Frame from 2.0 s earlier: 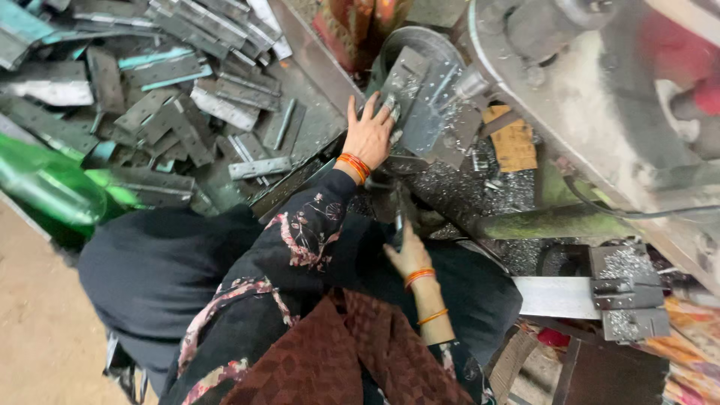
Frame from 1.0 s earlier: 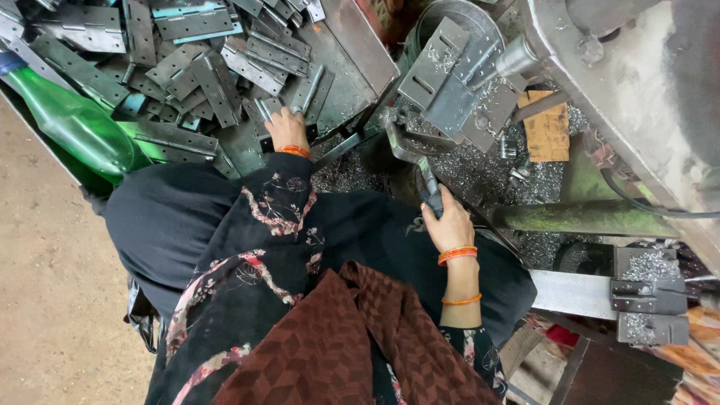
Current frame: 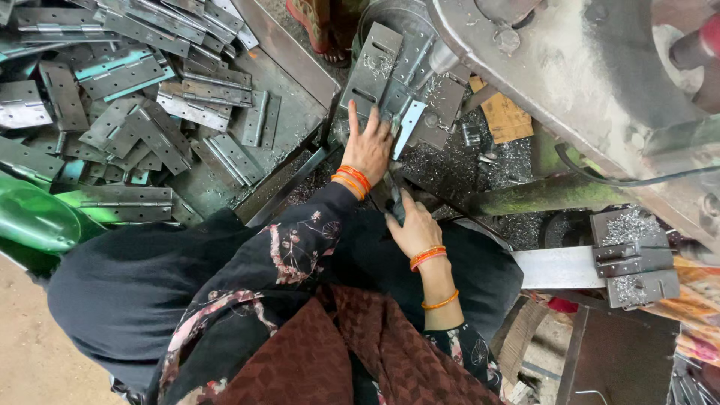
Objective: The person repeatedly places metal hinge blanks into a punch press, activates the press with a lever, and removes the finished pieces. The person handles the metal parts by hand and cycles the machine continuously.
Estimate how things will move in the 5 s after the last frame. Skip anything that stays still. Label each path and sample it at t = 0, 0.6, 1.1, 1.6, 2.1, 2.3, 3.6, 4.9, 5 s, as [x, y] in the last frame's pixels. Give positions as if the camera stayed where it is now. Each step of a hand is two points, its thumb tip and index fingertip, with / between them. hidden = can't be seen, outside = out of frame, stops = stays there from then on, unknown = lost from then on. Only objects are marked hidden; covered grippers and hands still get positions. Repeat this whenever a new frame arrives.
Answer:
bent metal press lever with dark grip: [393, 191] [389, 187] [379, 204] [379, 207] [384, 205] [384, 202] [389, 182] [394, 195] [394, 195]
steel hinge: [401, 121] [401, 108] [411, 87] [404, 91] [413, 80] [412, 80] [403, 110] [407, 120] [406, 120]
left hand: [388, 156]/[387, 129] [387, 147]/[393, 136] [390, 143]/[392, 123] [398, 124]/[394, 111] [402, 114]/[402, 105] [398, 121]/[400, 111] [372, 153]/[374, 140] [382, 151]/[386, 122] [377, 160]/[383, 137]
right hand: [386, 216]/[403, 188] [383, 215]/[404, 182] [368, 231]/[390, 207] [369, 231]/[390, 206] [373, 229]/[394, 205] [374, 231]/[394, 212] [380, 212]/[400, 195] [399, 162]/[403, 138] [396, 165]/[399, 138]

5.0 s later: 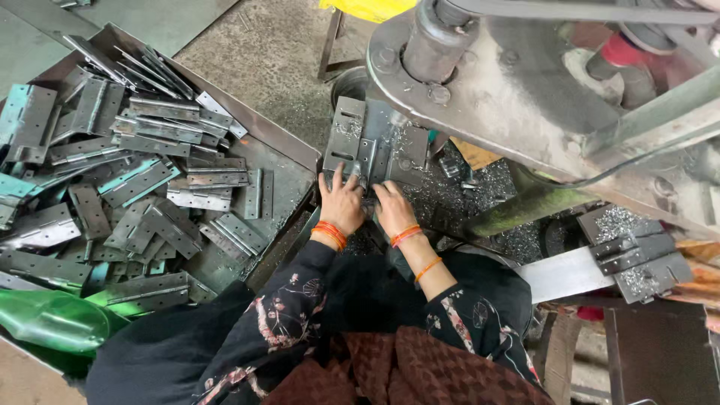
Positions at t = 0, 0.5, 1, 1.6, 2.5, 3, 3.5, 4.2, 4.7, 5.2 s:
bent metal press lever with dark grip: [377, 231] [373, 237] [373, 231] [371, 235] [374, 228] [369, 232] [363, 239] [365, 223] [380, 209] [375, 214]
steel hinge: [371, 165] [373, 152] [370, 141] [370, 135] [372, 128] [371, 124] [370, 115] hidden hidden hidden
steel hinge: [229, 240] [229, 240] [229, 240] [229, 240] [229, 240] [229, 240] [229, 240] [211, 230] [210, 225] [271, 162]
left hand: [358, 203]/[359, 183] [358, 183]/[359, 173] [361, 166]/[359, 156] [357, 165]/[357, 154] [363, 164]/[363, 150] [365, 166]/[363, 154] [363, 153]/[359, 139] [245, 226]/[218, 229] [219, 230]/[191, 230] [281, 188]/[251, 165]
right hand: [375, 205]/[373, 181] [367, 275]/[383, 238] [369, 261]/[384, 233] [367, 263]/[383, 234] [373, 252]/[386, 223] [368, 258]/[382, 230] [363, 267]/[379, 239] [371, 252]/[382, 227] [380, 241]/[392, 214] [375, 247]/[388, 219]

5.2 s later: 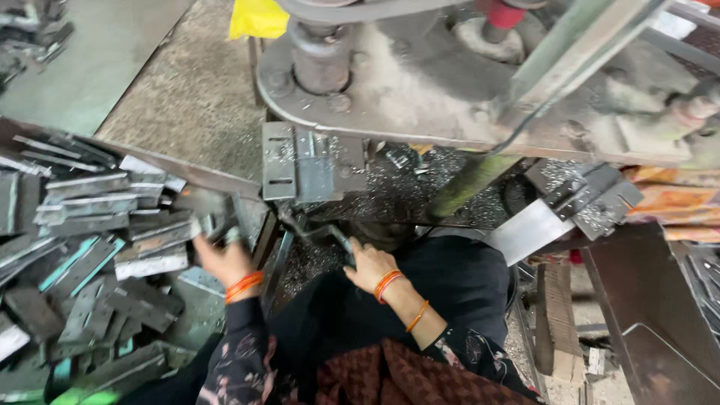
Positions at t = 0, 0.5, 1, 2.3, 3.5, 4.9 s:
bent metal press lever with dark grip: [338, 236] [338, 240] [338, 238] [335, 266] [332, 256] [333, 246]
steel hinge: [214, 216] [309, 176] [307, 175] [300, 159] [307, 146] [301, 182]
left hand: [237, 235]/[200, 221] [299, 180]/[283, 171] [319, 207]/[306, 186] [318, 198]/[311, 184] [321, 174]/[316, 165] [309, 218]/[307, 203]
right hand: [345, 268]/[353, 237] [345, 267]/[353, 234] [344, 267]/[352, 233] [342, 300]/[353, 265] [339, 286]/[347, 252] [341, 271]/[351, 246]

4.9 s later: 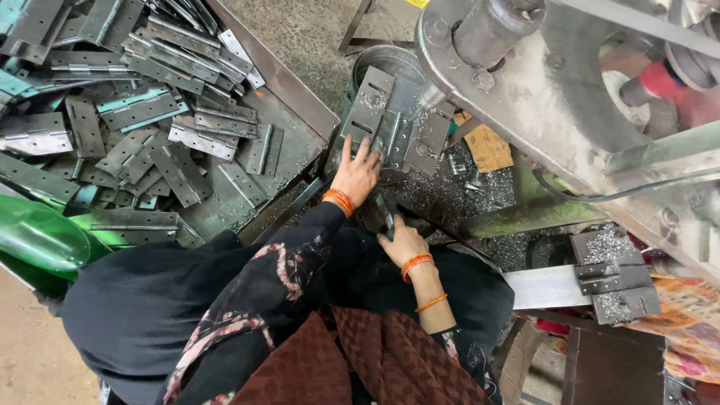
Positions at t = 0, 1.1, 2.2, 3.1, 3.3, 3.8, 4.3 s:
steel hinge: [391, 137] [407, 143] [398, 116] [403, 107] stops
left hand: [373, 174]/[376, 159] [374, 143]/[373, 113] [383, 147]/[381, 141] [390, 141]/[388, 131] stops
right hand: [378, 235]/[394, 218] [422, 168]/[428, 161] [381, 233]/[394, 210] [376, 236]/[393, 215] [380, 227]/[397, 206] [377, 226]/[393, 210] [371, 242]/[389, 222]

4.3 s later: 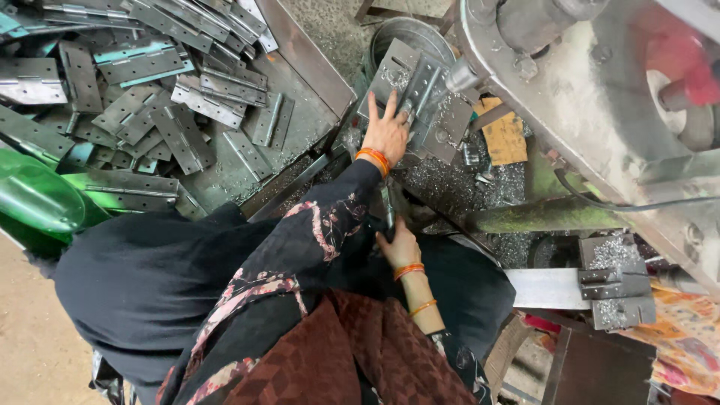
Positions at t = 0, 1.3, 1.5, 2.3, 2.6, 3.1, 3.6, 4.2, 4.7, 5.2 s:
bent metal press lever with dark grip: [387, 207] [401, 184] [404, 179] [401, 187] [398, 186] [397, 190] [380, 209] [383, 203] [388, 187] [391, 197]
steel hinge: [273, 120] [278, 112] [294, 118] [287, 119] [341, 86] [415, 112] [415, 103] [420, 85] stops
left hand: [411, 128]/[410, 113] [279, 136]/[266, 116] [291, 142]/[274, 110] [276, 116]/[252, 93] [314, 98]/[297, 65] [389, 158]/[387, 138] [399, 136]/[396, 124] [401, 126]/[397, 119] [401, 120]/[399, 112] [403, 123]/[405, 108]
right hand: [378, 230]/[398, 210] [393, 219]/[413, 195] [394, 217]/[414, 191] [390, 223]/[410, 197] [387, 223]/[407, 197] [383, 223]/[405, 196] [370, 237]/[392, 213] [369, 229]/[391, 207] [385, 214]/[398, 197] [382, 221]/[398, 202]

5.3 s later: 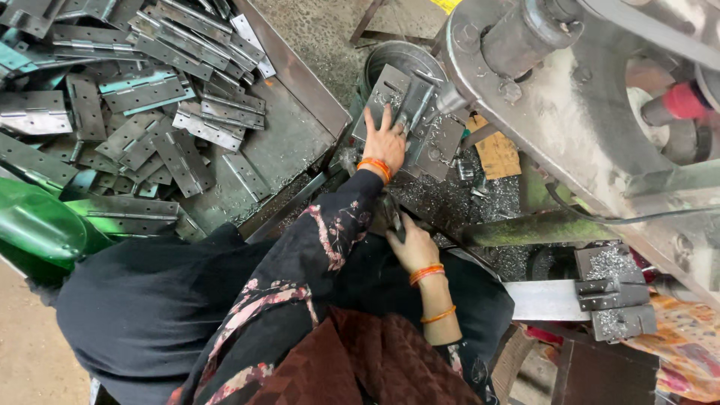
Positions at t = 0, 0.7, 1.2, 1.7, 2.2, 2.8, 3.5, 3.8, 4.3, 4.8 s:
bent metal press lever with dark grip: [393, 214] [394, 218] [393, 223] [400, 221] [400, 221] [380, 231] [385, 224] [382, 226] [388, 217] [386, 220]
steel hinge: [420, 108] [413, 115] [400, 155] [421, 174] [404, 155] [403, 141] [407, 124] [411, 117] [415, 107] [417, 104]
left hand: [401, 142]/[401, 130] [397, 146]/[395, 136] [376, 183]/[379, 172] [399, 170]/[394, 161] [387, 178]/[382, 154] [387, 172]/[387, 159] [388, 154]/[389, 145] [398, 138]/[400, 129] [398, 136]/[400, 123] [399, 133]/[393, 125]
right hand: [387, 239]/[401, 220] [384, 245]/[401, 230] [381, 251]/[400, 228] [433, 195]/[452, 177] [402, 191]/[409, 171] [369, 263]/[392, 237] [375, 252]/[393, 229] [374, 250]/[391, 227] [383, 240]/[398, 218] [380, 248]/[396, 230]

